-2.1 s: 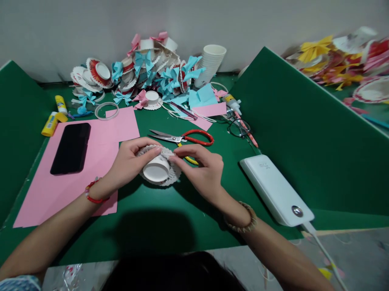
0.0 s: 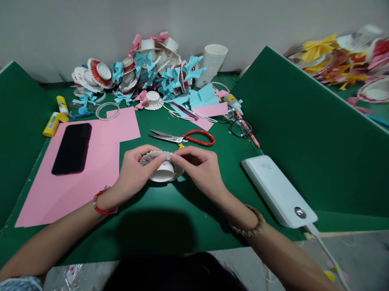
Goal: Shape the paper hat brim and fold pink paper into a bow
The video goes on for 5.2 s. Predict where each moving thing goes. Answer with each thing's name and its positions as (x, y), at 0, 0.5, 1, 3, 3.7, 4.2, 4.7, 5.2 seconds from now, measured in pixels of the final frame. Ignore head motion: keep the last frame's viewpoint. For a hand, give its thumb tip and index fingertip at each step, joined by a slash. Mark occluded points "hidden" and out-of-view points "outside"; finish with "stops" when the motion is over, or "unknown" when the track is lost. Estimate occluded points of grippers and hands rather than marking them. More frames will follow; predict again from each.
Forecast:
white paper cup hat: (162, 167) (164, 168) (167, 172) (146, 141) stops
red and yellow scissors: (182, 140) (182, 140) (182, 140) (182, 140) (186, 132) stops
small pink paper sheet: (124, 124) (124, 124) (124, 124) (124, 124) (121, 116) (121, 116) (124, 114) (167, 136)
left hand: (169, 157)/(164, 158) (165, 155)/(164, 155) (168, 157)/(170, 158) (132, 146)/(135, 144) (120, 132)/(122, 133) (120, 134)/(121, 137) (118, 128)/(121, 130) (140, 159)/(144, 167)
right hand: (171, 157)/(172, 161) (174, 155)/(172, 156) (176, 157)/(175, 160) (191, 168)/(180, 165) (190, 140)/(188, 132) (190, 138)/(187, 133) (166, 138)/(162, 128) (176, 146)/(173, 155)

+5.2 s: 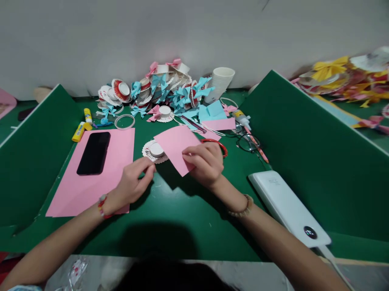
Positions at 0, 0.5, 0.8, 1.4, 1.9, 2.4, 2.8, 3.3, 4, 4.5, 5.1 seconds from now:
small pink paper sheet: (179, 147) (178, 153) (178, 154) (175, 165) (177, 163) (176, 164) (173, 161) (171, 150) (169, 158) (178, 151) (181, 136)
left hand: (154, 165)/(157, 173) (163, 155)/(159, 145) (159, 152)/(165, 152) (171, 165)/(174, 155) (179, 175)/(176, 158) (176, 168)/(172, 161) (166, 155)/(166, 150) (144, 151)/(156, 146) (149, 134)/(157, 146) (165, 149)/(170, 146) (163, 135)/(172, 136)
right hand: (186, 156)/(183, 163) (170, 173)/(166, 172) (173, 172)/(170, 173) (182, 163)/(177, 166) (180, 165)/(181, 169) (185, 160)/(185, 163) (182, 159)/(184, 152) (189, 154)/(191, 153) (188, 183)/(184, 191) (177, 173)/(167, 164) (185, 148)/(180, 149)

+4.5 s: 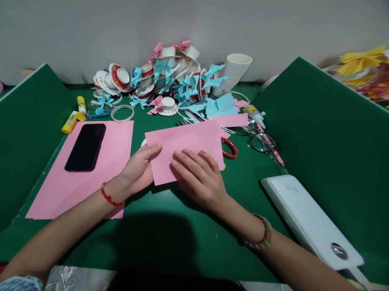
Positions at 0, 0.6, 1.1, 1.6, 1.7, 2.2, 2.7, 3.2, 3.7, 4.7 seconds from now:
small pink paper sheet: (184, 149) (190, 128) (188, 128) (194, 144) (194, 145) (195, 147) (201, 147) (205, 149) (204, 149) (214, 154)
left hand: (166, 145)/(174, 141) (165, 126)/(178, 129) (189, 133)/(181, 123) (187, 138)/(178, 134) (187, 139)/(180, 134) (189, 139)/(182, 135) (186, 139)/(182, 136) (182, 139)/(178, 138) (180, 141)/(179, 138) (184, 150)/(185, 148)
right hand: (179, 175)/(169, 164) (194, 145)/(188, 146) (200, 131)/(206, 137) (216, 137)/(229, 130) (214, 136)/(227, 125) (212, 134)/(223, 125) (218, 137)/(228, 128) (222, 138)/(226, 131) (223, 138)/(223, 131) (228, 139)/(233, 132)

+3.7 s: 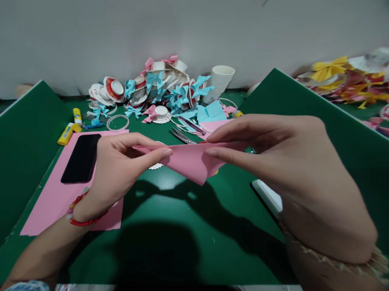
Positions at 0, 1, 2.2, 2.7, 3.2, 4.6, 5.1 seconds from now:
small pink paper sheet: (191, 159) (200, 164) (215, 177) (209, 164) (202, 161) (203, 168) (208, 172)
left hand: (170, 152)/(168, 150) (174, 161)/(174, 159) (185, 166)/(184, 167) (183, 162)/(188, 160) (175, 156)/(178, 152) (178, 157)/(176, 159) (187, 164)/(193, 165)
right hand: (207, 149)/(206, 143) (211, 149)/(215, 144) (197, 161)/(197, 159) (195, 159)/(195, 159) (201, 152)/(201, 157) (204, 157)/(199, 161) (195, 160)/(191, 170)

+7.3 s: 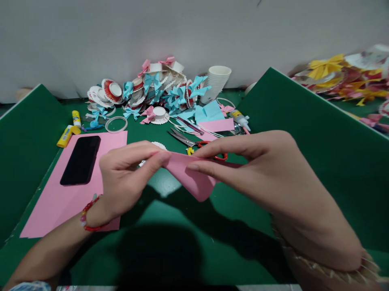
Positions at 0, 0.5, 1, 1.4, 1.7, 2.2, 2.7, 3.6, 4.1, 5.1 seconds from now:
small pink paper sheet: (194, 172) (189, 167) (188, 165) (182, 160) (166, 162) (162, 153) (163, 156) (159, 150) (170, 156) (180, 192)
left hand: (168, 153)/(173, 163) (145, 138)/(151, 143) (144, 142)/(152, 141) (147, 130)/(153, 133) (138, 125)/(142, 137) (143, 129)/(148, 131) (148, 119)/(150, 141) (141, 127)/(147, 126) (156, 134)/(157, 133) (171, 199)/(161, 171)
right hand: (188, 159)/(188, 165) (195, 153)/(197, 161) (197, 153)/(198, 162) (190, 153)/(194, 166) (176, 161)/(182, 175) (177, 153)/(179, 165) (176, 155)/(183, 167) (174, 158)/(176, 170) (181, 149)/(185, 160) (178, 176)/(185, 180)

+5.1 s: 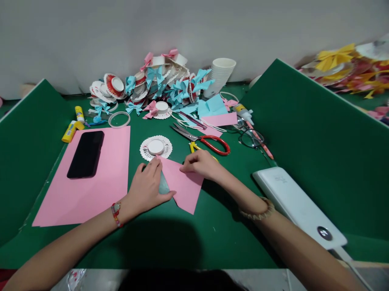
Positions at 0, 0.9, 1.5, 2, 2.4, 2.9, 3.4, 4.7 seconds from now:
small pink paper sheet: (183, 184) (185, 191) (184, 191) (184, 190) (178, 164) (157, 181) (155, 192) (159, 175)
left hand: (174, 191)/(164, 164) (175, 207)/(176, 187) (176, 205)/(157, 169) (183, 230)/(177, 200) (156, 176)/(156, 171) (169, 163)/(166, 168) (168, 172)/(162, 179) (107, 143)/(103, 144)
right hand: (180, 169)/(187, 173) (179, 175)/(187, 178) (179, 175)/(187, 177) (179, 175)/(186, 178) (184, 157)/(189, 163) (178, 161)/(180, 148) (175, 173)/(175, 175) (187, 158)/(188, 161)

